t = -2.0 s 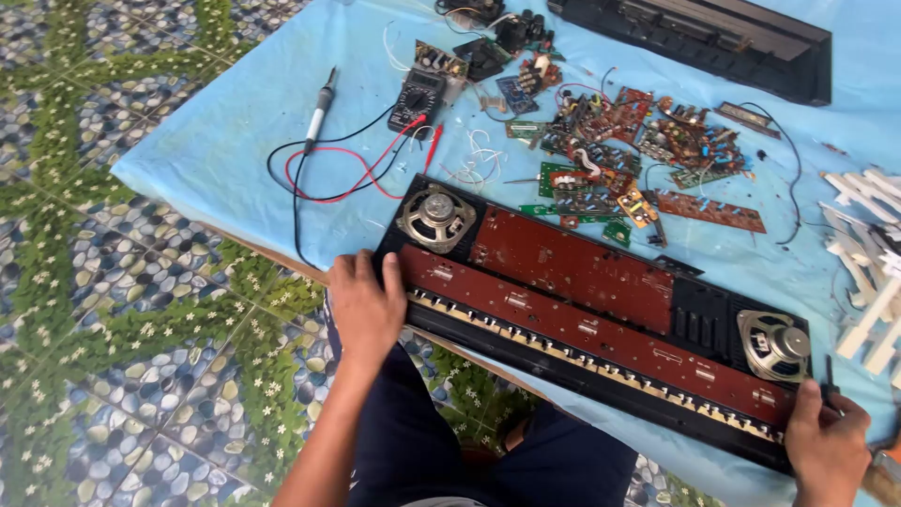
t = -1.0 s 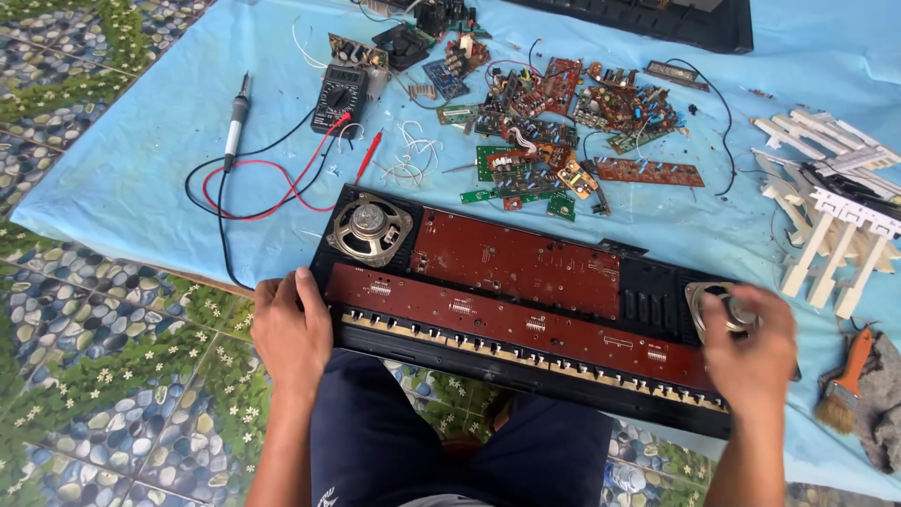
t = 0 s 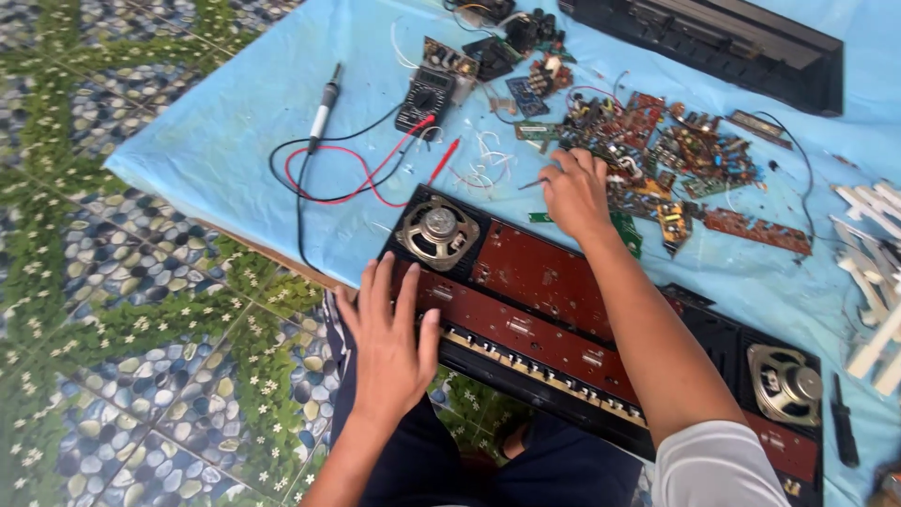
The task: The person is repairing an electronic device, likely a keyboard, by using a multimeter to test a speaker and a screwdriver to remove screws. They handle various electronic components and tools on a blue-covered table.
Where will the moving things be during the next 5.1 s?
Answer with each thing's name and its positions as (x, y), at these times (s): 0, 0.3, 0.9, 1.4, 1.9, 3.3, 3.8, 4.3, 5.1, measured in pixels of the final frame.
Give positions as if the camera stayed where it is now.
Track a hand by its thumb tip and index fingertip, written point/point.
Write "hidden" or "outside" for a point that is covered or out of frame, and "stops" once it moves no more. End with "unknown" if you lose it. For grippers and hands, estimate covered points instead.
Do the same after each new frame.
small clear-handled screwdriver: (543, 180) (524, 156) (471, 155) (454, 163) (455, 161) (444, 166) (438, 158) (439, 156) (444, 153)
left hand: (433, 312)/(418, 267) (444, 290)/(408, 240) (479, 280)/(448, 223) (471, 275)/(449, 222) (462, 278)/(446, 236) (457, 276)/(450, 280) stops
right hand: (546, 187)/(544, 180) (518, 164)/(520, 154) (464, 164)/(461, 150) (456, 167)/(463, 154) (447, 163)/(458, 152) (449, 156)/(460, 153) (443, 168)/(440, 157) (445, 164)/(442, 153) (448, 169)/(444, 146)

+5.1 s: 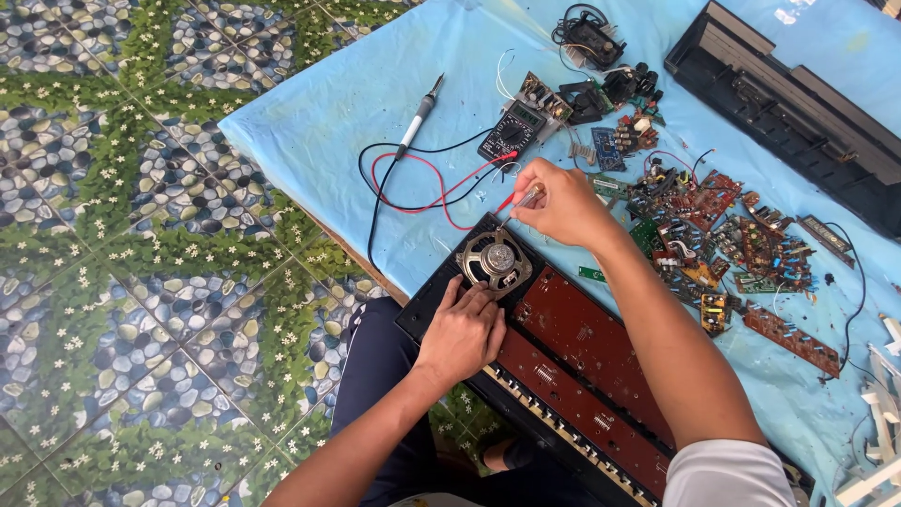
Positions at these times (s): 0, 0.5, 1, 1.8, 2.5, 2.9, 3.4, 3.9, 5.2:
small clear-handled screwdriver: (524, 203) (521, 209) (524, 211) (519, 210) (508, 228) (535, 200) (553, 200) (557, 225) (577, 173)
right hand: (521, 213)/(523, 191) (510, 223)/(511, 211) (498, 219)/(499, 223) (515, 206)/(498, 206) (504, 234)/(500, 226) (527, 212)/(528, 212) (538, 216)/(537, 209) (553, 233)/(552, 226) (571, 186)/(553, 204)

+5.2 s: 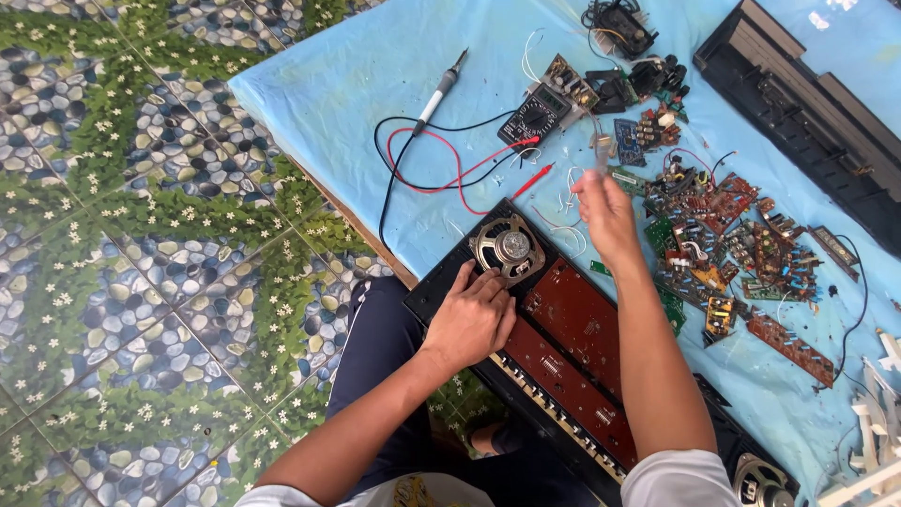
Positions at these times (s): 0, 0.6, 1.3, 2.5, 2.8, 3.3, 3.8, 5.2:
small clear-handled screwdriver: (601, 162) (609, 184) (576, 226) (577, 238) (577, 251) stops
left hand: (516, 302)/(505, 299) (531, 287)/(528, 239) (522, 285)/(522, 242) (513, 288)/(522, 241) stops
right hand: (594, 175)/(573, 192) (602, 209)/(589, 203) (567, 227)/(573, 237) (570, 241)/(571, 241) (566, 251)/(570, 251) (564, 233)/(591, 235) (562, 251)/(567, 248) (575, 246)/(582, 237)

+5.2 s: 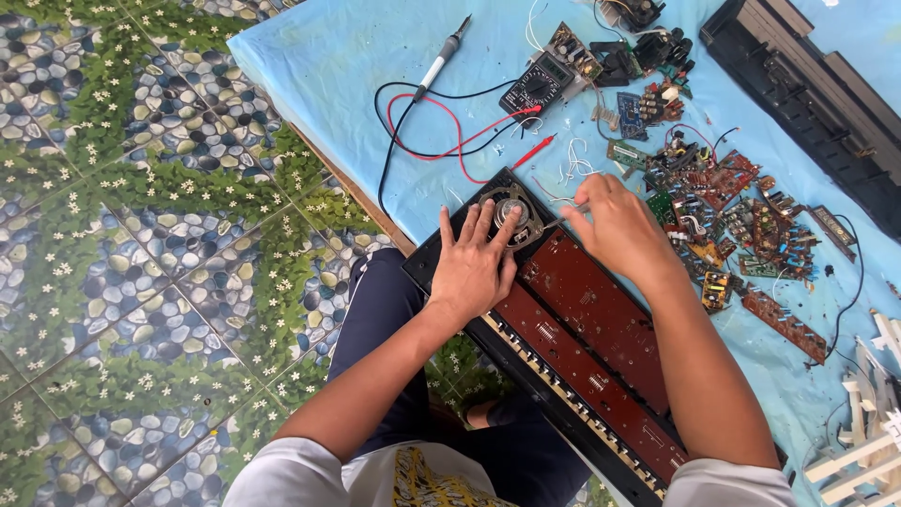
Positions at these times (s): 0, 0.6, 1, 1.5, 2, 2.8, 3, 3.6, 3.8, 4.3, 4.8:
small clear-handled screwdriver: (570, 214) (572, 211) (572, 216) (564, 230) (557, 227) (568, 161) (570, 160) (563, 165) (562, 166) (551, 171) (565, 185)
left hand: (509, 258)/(518, 208) (509, 259)/(518, 209) (509, 257)/(517, 208) (510, 258)/(519, 207) (510, 257)/(519, 205) (510, 257)/(518, 206) (510, 257)/(518, 207) (511, 256)/(519, 204) (510, 256)/(518, 207) (510, 257)/(518, 205) (471, 261)/(452, 228)
right hand: (574, 212)/(582, 203) (573, 212)/(576, 199) (572, 216)/(577, 198) (557, 227)/(560, 220) (546, 226)/(551, 227) (552, 164)/(552, 159) (556, 163)/(553, 158) (550, 165)/(548, 160) (552, 164)/(548, 163) (539, 170)/(539, 167) (574, 174)/(564, 161)

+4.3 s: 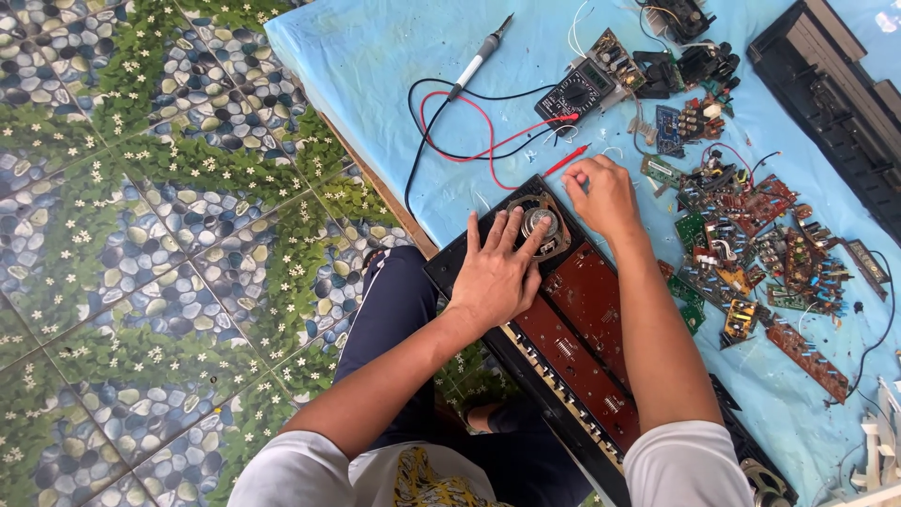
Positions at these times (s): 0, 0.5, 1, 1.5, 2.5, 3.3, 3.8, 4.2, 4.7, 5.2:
small clear-handled screwdriver: (581, 183) (598, 200) (542, 205) (527, 201) (530, 199) (517, 200) stops
left hand: (534, 270)/(548, 218) (494, 271)/(477, 236) (505, 310)/(491, 260) (516, 304)/(500, 248) (512, 304)/(499, 247) stops
right hand: (569, 181)/(569, 178) (608, 191)/(599, 176) (555, 190)/(538, 168) (539, 185)/(523, 172) (523, 182)/(537, 186) (517, 201)/(521, 185) (528, 187)/(528, 189) (527, 197)/(521, 186) (526, 191)/(527, 184) (524, 208)/(517, 190)

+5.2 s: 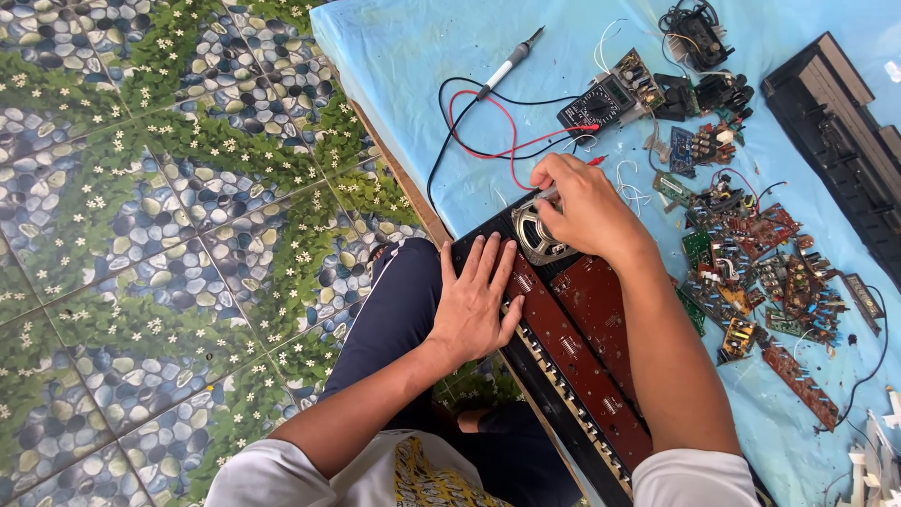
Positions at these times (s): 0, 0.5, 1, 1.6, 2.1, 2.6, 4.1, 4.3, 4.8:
small clear-handled screwdriver: (539, 199) (560, 191) (624, 167) (653, 139) (554, 160) (612, 171) (582, 249) stops
left hand: (520, 296)/(514, 240) (520, 297)/(514, 241) (520, 297)/(514, 241) (520, 297)/(515, 240) (521, 297)/(516, 240) (521, 298)/(516, 241) (524, 254)/(532, 221) (527, 255)/(530, 230) (527, 256)/(531, 239)
right hand: (544, 203)/(539, 185) (559, 190)/(562, 173) (616, 165)/(629, 151) (646, 141)/(645, 133) (540, 167)/(544, 165) (598, 179)/(605, 181) (577, 240)/(589, 229) (575, 242)/(586, 229) (567, 243)/(580, 232)

